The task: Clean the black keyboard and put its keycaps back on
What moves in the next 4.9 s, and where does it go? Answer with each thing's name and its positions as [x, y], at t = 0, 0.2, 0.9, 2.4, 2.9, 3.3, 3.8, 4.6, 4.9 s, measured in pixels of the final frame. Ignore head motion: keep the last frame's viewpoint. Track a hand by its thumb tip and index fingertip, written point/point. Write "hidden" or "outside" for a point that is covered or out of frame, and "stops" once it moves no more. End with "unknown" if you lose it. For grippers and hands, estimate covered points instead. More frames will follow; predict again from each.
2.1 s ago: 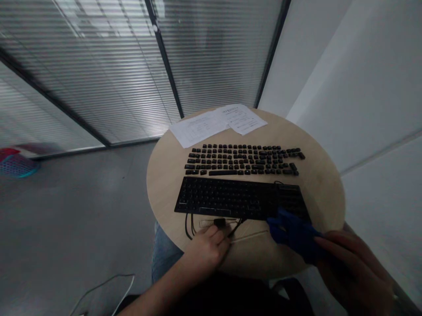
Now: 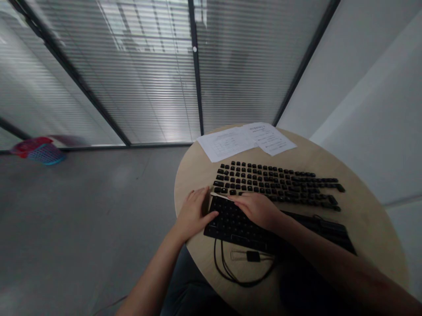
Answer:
white toothbrush: [235, 201] [235, 204] [242, 206] [253, 208] [262, 211] [293, 216] [266, 207] [269, 211] [271, 209]
left hand: [216, 212]/[210, 188] [216, 213]/[211, 188] [217, 213]/[212, 189] [222, 215]/[219, 193] stops
right hand: [236, 203]/[226, 201] [236, 205]/[226, 204] [246, 206]/[234, 204] [259, 210]/[247, 207] [273, 213]/[258, 209] [310, 219]/[289, 215] [277, 211]/[261, 207] [284, 212]/[266, 207] [284, 212]/[267, 209]

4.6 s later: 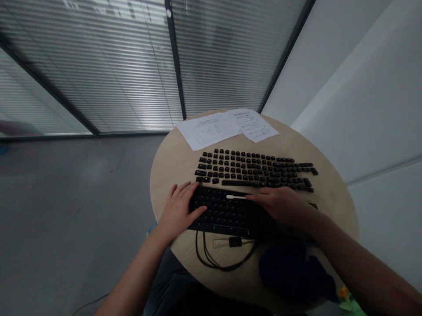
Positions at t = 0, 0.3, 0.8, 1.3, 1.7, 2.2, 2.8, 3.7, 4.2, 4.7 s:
white toothbrush: [251, 198] [252, 197] [261, 200] [260, 195] [261, 189] [233, 189] [232, 189] [272, 190] [306, 197] [335, 200]
right hand: [264, 199]/[248, 196] [265, 199]/[249, 197] [275, 202]/[259, 200] [271, 197]/[255, 194] [271, 195]/[255, 190] [237, 192]/[227, 190] [237, 190]/[226, 188] [280, 191]/[267, 191] [315, 200]/[301, 198] [343, 205]/[326, 200]

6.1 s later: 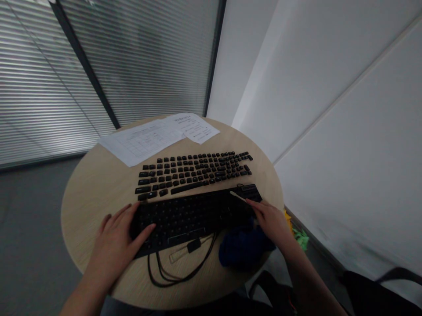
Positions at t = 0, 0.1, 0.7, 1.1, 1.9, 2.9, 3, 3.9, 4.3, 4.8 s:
white toothbrush: [249, 203] [259, 203] [256, 198] [256, 199] [256, 196] [165, 216] [164, 228] [162, 229] [164, 231] [170, 212]
left hand: [151, 224]/[141, 202] [151, 224]/[141, 202] [152, 225]/[140, 203] [152, 224]/[141, 202] [152, 225]/[142, 202] [140, 266]/[133, 234] [140, 266]/[134, 236] [142, 267]/[136, 239] stops
right hand: [254, 208]/[246, 201] [262, 207]/[255, 200] [260, 204]/[253, 196] [259, 206]/[252, 198] [262, 199]/[253, 194] [172, 218]/[160, 217] [174, 228]/[159, 228] [174, 235]/[158, 234] [174, 233]/[160, 234] [176, 218]/[164, 219]

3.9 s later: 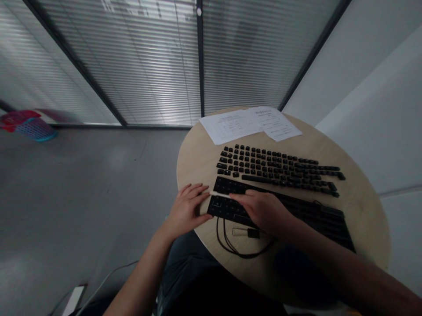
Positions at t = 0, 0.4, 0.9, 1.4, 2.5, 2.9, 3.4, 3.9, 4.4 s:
white toothbrush: [233, 198] [234, 200] [242, 188] [244, 189] [247, 197] [251, 195] [255, 192] [247, 191] [245, 206]
right hand: [242, 207]/[229, 200] [243, 206]/[230, 201] [247, 195]/[235, 191] [251, 195]/[239, 190] [257, 199]/[244, 194] [259, 198]/[246, 194] [262, 196]/[247, 193] [256, 200]/[243, 195] [254, 208]/[240, 205]

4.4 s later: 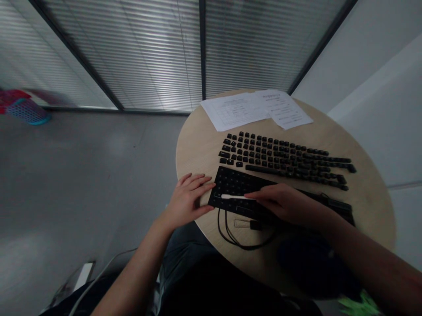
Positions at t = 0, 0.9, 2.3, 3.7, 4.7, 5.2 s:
white toothbrush: [248, 197] [254, 206] [268, 204] [269, 190] [274, 197] [284, 220]
left hand: [214, 208]/[216, 185] [214, 208]/[216, 185] [213, 206]/[216, 184] [233, 187]/[239, 180] stops
right hand: [257, 200]/[242, 196] [262, 203]/[247, 200] [276, 202]/[261, 198] [275, 196]/[262, 186] [283, 214]/[269, 195] [297, 236]/[276, 215]

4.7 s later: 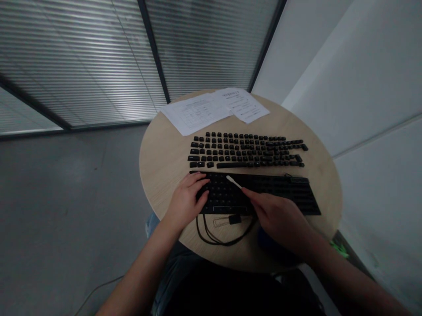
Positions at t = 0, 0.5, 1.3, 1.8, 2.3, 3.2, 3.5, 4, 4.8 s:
white toothbrush: [245, 191] [256, 211] [253, 203] [246, 224] [270, 196] [267, 207] [270, 192] [269, 186] [279, 185]
right hand: [255, 204]/[241, 191] [269, 222]/[249, 208] [262, 215]/[249, 202] [263, 229]/[245, 214] [277, 214]/[262, 199] [277, 205]/[260, 200] [279, 196]/[263, 189] [281, 192]/[263, 187] [290, 195]/[272, 190]

